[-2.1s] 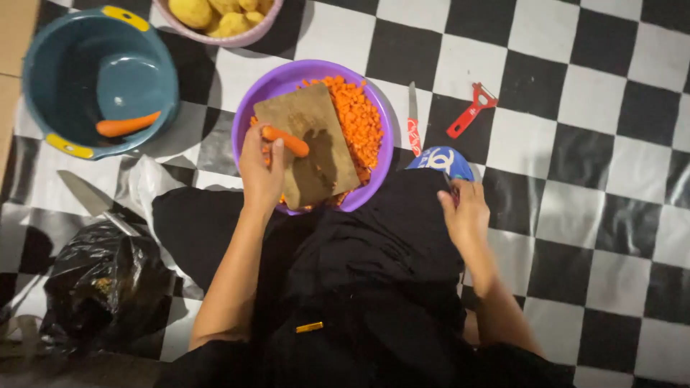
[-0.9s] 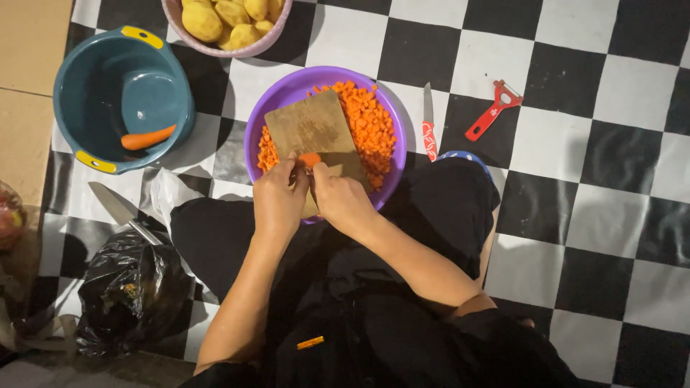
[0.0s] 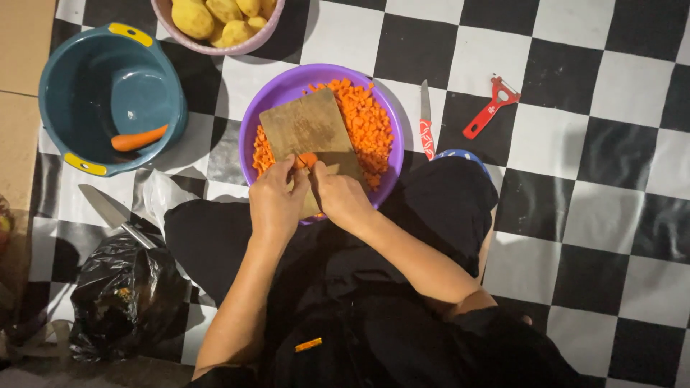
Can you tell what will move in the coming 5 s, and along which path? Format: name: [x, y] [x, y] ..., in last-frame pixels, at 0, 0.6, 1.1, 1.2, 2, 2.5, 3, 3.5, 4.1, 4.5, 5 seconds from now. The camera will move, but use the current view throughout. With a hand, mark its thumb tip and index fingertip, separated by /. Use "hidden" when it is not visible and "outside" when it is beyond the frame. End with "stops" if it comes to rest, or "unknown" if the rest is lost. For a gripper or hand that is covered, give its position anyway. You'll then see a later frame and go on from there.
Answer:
peeled carrot: [305, 161] [306, 154] [308, 144] [307, 143] [292, 134] [290, 163] [292, 176] [297, 185] stops
small paring knife with a pink-purple handle: [308, 169] [314, 165] [319, 163] [319, 163] [323, 167] [320, 167] [313, 174] [303, 189] [299, 196] [298, 196] [299, 189]
left hand: [301, 170]/[291, 158] [303, 163]/[293, 148] [313, 152]/[299, 137] [315, 150]/[300, 137] [269, 110]/[260, 103] [285, 165]/[281, 152] [292, 182]/[284, 163] [292, 196]/[283, 181] stops
right hand: [323, 186]/[321, 179] [319, 174]/[325, 177] [324, 176]/[326, 175] [324, 176]/[327, 174] [330, 180]/[333, 179] [332, 184]/[333, 178] [329, 198]/[325, 182] [315, 205]/[312, 196] [310, 208]/[313, 205] [315, 207]/[314, 202] [318, 206]/[315, 197]

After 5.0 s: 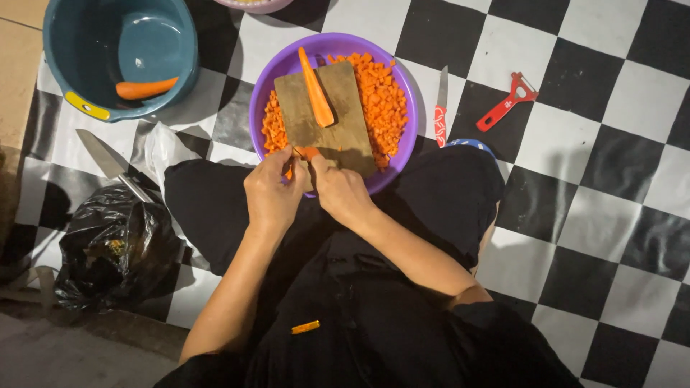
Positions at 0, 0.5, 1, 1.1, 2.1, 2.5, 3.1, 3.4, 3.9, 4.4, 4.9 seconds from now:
peeled carrot: [305, 153] [302, 151] [304, 150] [305, 150] [295, 131] [286, 126] [309, 87] [375, 111] [382, 118] stops
peeled carrot: [146, 88] [146, 88] [146, 88] [146, 88] [146, 88] [146, 88] [146, 88] [146, 88] [146, 88] [146, 88] [132, 65]
small paring knife with a pink-purple handle: [304, 158] [313, 159] [314, 156] [315, 156] [323, 159] [321, 157] hidden hidden hidden [336, 152] [332, 152]
left hand: [295, 160]/[288, 149] [313, 156]/[296, 140] [309, 151]/[299, 142] [308, 151]/[298, 142] [301, 120]/[284, 106] [282, 113]/[275, 100] [318, 64]/[295, 60] [377, 77]/[354, 57] [402, 79]/[387, 44] [212, 45]/[208, 37] [150, 79]/[147, 79]
right hand: [321, 178]/[319, 169] [325, 180]/[324, 161] [320, 180]/[323, 176] [322, 183]/[325, 181] [326, 172]/[331, 174] [326, 172]/[330, 167] [315, 172]/[316, 162] [313, 164]/[318, 160] [325, 163]/[332, 160] [339, 174]/[345, 167] [331, 172]/[341, 165]

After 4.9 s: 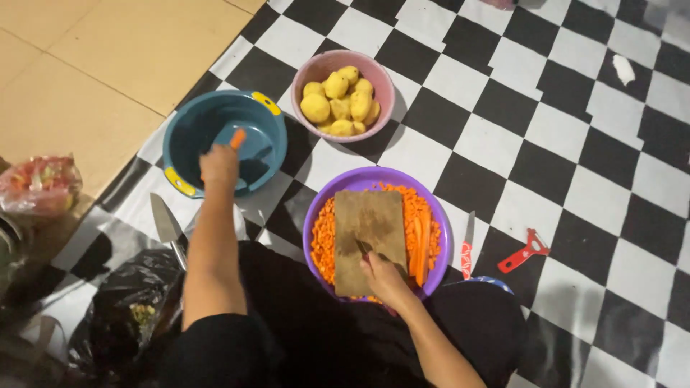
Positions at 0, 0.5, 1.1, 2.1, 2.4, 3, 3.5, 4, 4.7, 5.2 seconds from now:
peeled carrot: [233, 145] [350, 208] [372, 226] [381, 227] [382, 227] [379, 228] [375, 224] [365, 208] [359, 227] [356, 235]
small paring knife with a pink-purple handle: [362, 250] [373, 235] [355, 231] [355, 237] [354, 236] [356, 239] [359, 237] [360, 236] [356, 234] [352, 240]
left hand: [230, 154]/[226, 153] [345, 214]/[335, 199] [353, 230]/[347, 218] [354, 234]/[348, 226] [355, 232]/[350, 226] [353, 231]/[349, 224] [369, 223]/[358, 211] [360, 191]/[351, 181] [343, 223]/[351, 210] [345, 237]/[341, 217]
right hand: [359, 267]/[366, 263] [368, 239]/[372, 238] [358, 250]/[362, 243] [361, 252]/[363, 245] [361, 256]/[362, 246] [356, 248]/[360, 250] [361, 254]/[363, 251] [361, 244]/[363, 241] [363, 252]/[363, 243] [357, 257]/[357, 250]

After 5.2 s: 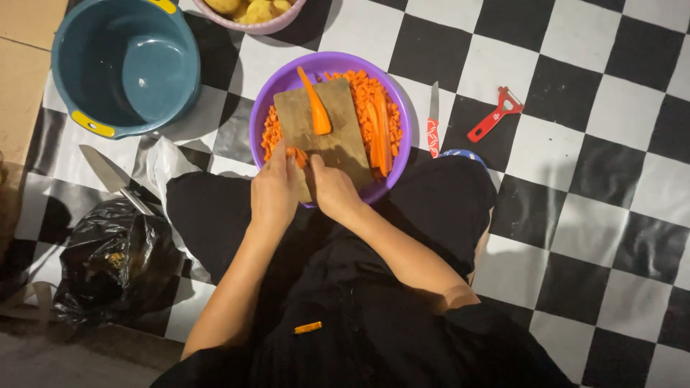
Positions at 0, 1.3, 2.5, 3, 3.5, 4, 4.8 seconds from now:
peeled carrot: [298, 156] [303, 159] [298, 136] [291, 129] [321, 103] [312, 110] [315, 119]
small paring knife with a pink-purple handle: [307, 161] hidden [314, 167] [320, 161] [329, 162] [354, 145] [314, 112]
left hand: [294, 160]/[284, 138] [303, 173]/[295, 154] [296, 123]/[285, 102] [270, 106]/[260, 96] [277, 103]/[267, 86] [311, 101]/[308, 99] [305, 112]/[313, 117]
right hand: [317, 178]/[316, 170] [314, 183]/[315, 180] [320, 177]/[322, 176] [327, 170]/[330, 168] [330, 178]/[341, 174] [348, 151]/[355, 154] [323, 126]/[329, 126]

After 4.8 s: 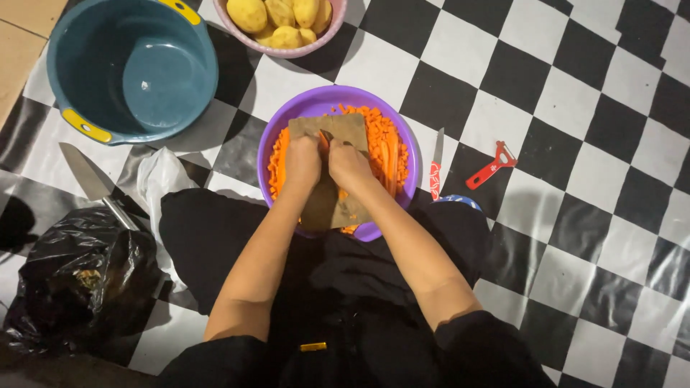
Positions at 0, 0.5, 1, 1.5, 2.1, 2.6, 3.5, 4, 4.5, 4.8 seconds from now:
peeled carrot: [325, 145] [325, 154] [323, 144] [327, 152] [324, 136] [331, 156] [338, 144] stops
small paring knife with a pink-purple handle: [326, 139] [335, 162] [324, 139] [336, 177] [321, 137] [362, 173] [350, 142] [360, 157] [345, 145] [348, 146]
left hand: [317, 138]/[322, 144] [314, 136]/[317, 145] [315, 138]/[318, 149] [314, 139]/[317, 143] [314, 137]/[320, 140] [326, 137]/[312, 146] [346, 151]/[341, 143] [345, 149]/[340, 143] [341, 148]/[339, 143] [340, 152]/[334, 145]
right hand: [333, 153]/[337, 154] [338, 185]/[341, 186] [331, 153]/[334, 151] [341, 190]/[343, 192] [327, 150]/[328, 150] [363, 187]/[370, 193] [350, 152]/[358, 157] [363, 171]/[369, 176] [349, 153]/[355, 158] [350, 157]/[356, 165]

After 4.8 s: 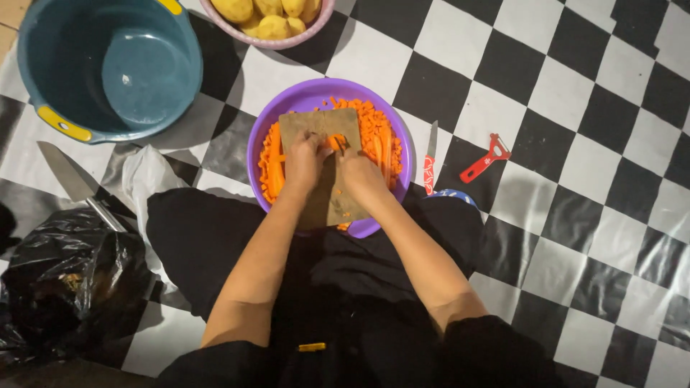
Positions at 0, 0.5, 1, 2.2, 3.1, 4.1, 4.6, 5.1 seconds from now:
small paring knife with a pink-purple handle: [340, 147] [343, 154] [340, 154] [326, 149] [323, 151] [324, 165] stops
left hand: [331, 153]/[324, 145] [329, 155]/[324, 147] [323, 156]/[320, 147] [319, 155]/[313, 151] [313, 154]/[303, 153] [305, 156]/[294, 153] [305, 156]/[297, 152] [310, 158]/[303, 154]
right hand: [342, 157]/[347, 165] [349, 165]/[352, 171] [343, 164]/[349, 172] [330, 161]/[335, 167] [326, 161]/[331, 166] [326, 175]/[333, 179] [322, 168]/[327, 174] [326, 171]/[333, 177]

